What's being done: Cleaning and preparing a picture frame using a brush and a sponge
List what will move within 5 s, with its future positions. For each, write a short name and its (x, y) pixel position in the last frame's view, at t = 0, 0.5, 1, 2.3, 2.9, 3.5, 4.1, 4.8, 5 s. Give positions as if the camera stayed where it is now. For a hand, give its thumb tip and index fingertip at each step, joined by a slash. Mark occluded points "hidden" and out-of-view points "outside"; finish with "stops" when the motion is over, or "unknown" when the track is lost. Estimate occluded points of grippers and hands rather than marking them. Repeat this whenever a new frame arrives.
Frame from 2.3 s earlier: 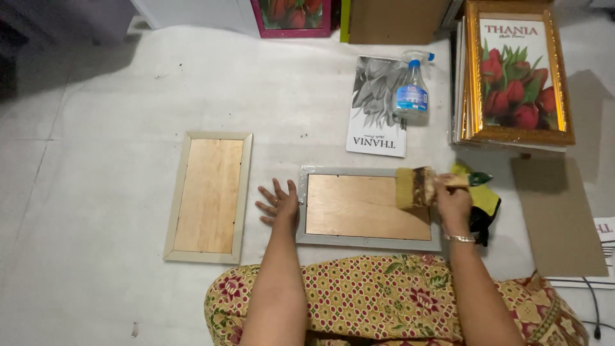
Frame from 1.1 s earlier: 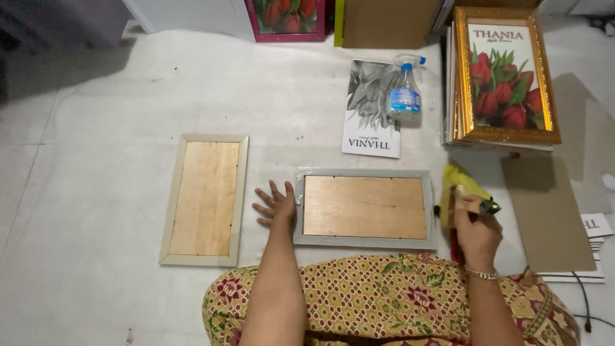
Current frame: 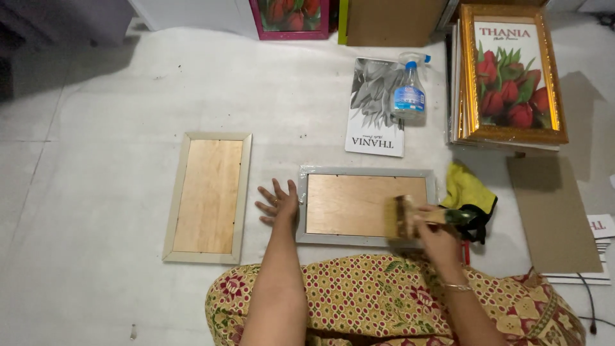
wide paintbrush with wooden handle: (418, 216) (345, 221) (447, 219) (368, 224) (351, 216) (335, 201) (329, 216) (321, 177) (361, 177)
right hand: (410, 218)/(415, 211) (342, 225)/(344, 216) (439, 223)/(447, 220) (368, 219)/(366, 215) (352, 210)/(349, 202) (337, 195)/(338, 191) (330, 209)/(329, 206) (329, 180)/(323, 174) (373, 184)/(368, 173)

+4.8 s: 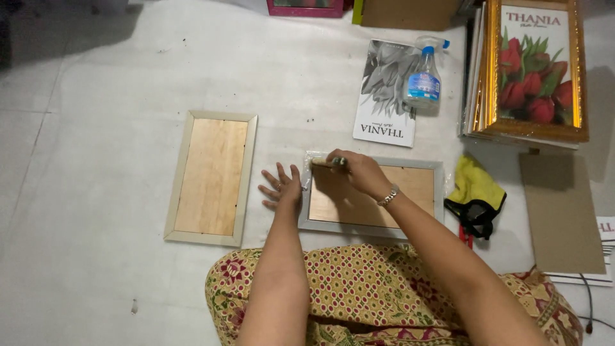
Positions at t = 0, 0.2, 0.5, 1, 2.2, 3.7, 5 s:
wide paintbrush with wooden handle: (330, 164) (371, 166) (452, 179) (337, 187) (390, 207) (475, 181) (473, 176)
left hand: (291, 165)/(276, 166) (292, 164)/(276, 166) (294, 164)/(276, 166) (293, 164)/(277, 167) (293, 163)/(275, 165) (295, 162)/(275, 164) (319, 176)/(275, 162)
right hand: (338, 168)/(331, 161) (383, 174)/(378, 162) (461, 184)/(455, 170) (336, 184)/(340, 182) (397, 203)/(396, 198) (474, 202)/(465, 191) (470, 208)/(486, 208)

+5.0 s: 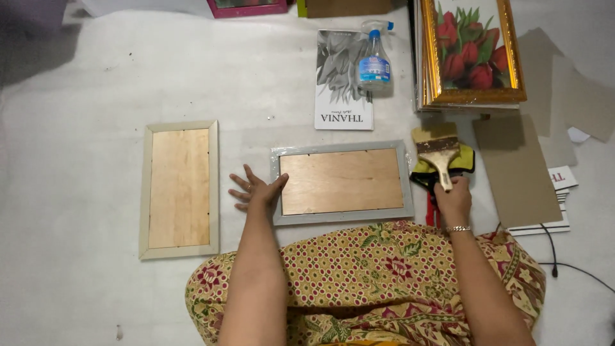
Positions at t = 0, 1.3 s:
red-handled pliers: (431, 209) (444, 209)
right hand: (436, 185)/(450, 183) (438, 204)/(457, 203)

